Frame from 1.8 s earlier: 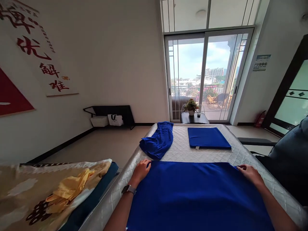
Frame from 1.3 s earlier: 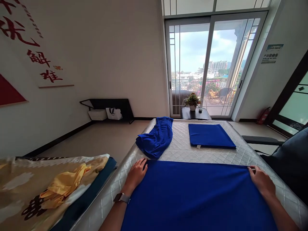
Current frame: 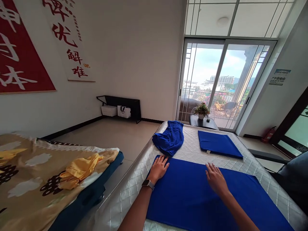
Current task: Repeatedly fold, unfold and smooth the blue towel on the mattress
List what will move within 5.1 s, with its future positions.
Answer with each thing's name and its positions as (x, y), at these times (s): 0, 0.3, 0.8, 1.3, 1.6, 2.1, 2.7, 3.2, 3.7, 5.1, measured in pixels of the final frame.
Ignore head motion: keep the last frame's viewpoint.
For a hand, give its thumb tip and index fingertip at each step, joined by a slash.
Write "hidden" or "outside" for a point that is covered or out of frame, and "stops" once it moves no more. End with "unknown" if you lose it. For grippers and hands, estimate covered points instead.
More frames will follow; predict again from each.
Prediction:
right hand: (207, 172)/(206, 165) (180, 171)/(182, 163) (224, 177)/(224, 169) (245, 180)/(246, 174) (247, 183)/(246, 175) (219, 175)/(217, 168) (202, 173)/(202, 165) (248, 180)/(249, 174) (217, 173)/(216, 166) (254, 181)/(253, 176)

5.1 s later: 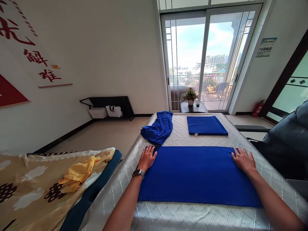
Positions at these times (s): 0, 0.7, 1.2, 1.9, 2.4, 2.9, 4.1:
left hand: (156, 152)/(155, 147) (155, 152)/(154, 147) (155, 152)/(154, 147) (155, 151)/(155, 147) (150, 151)/(151, 147) stops
right hand: (234, 153)/(235, 148) (179, 157)/(180, 150) (228, 154)/(229, 148) (231, 154)/(231, 148) (230, 155)/(231, 149) (214, 144)/(214, 141) (165, 155)/(170, 147)

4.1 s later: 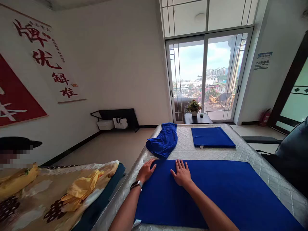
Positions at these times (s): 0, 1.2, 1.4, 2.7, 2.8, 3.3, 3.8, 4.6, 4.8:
right hand: (171, 169)/(176, 160) (208, 165)/(212, 158) (215, 165)/(219, 158) (226, 164)/(229, 156) (211, 164)/(213, 156) (164, 182)/(170, 170) (186, 181)/(191, 170) (229, 179)/(233, 169) (236, 180)/(240, 169)

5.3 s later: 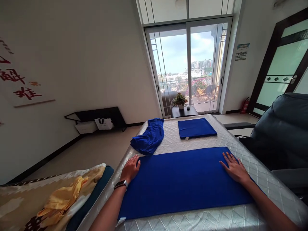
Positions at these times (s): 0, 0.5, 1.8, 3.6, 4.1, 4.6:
left hand: (140, 161)/(140, 157) (140, 179)/(140, 170) (137, 195)/(136, 180) (137, 163)/(139, 159) (137, 163)/(140, 158) (135, 164)/(139, 158)

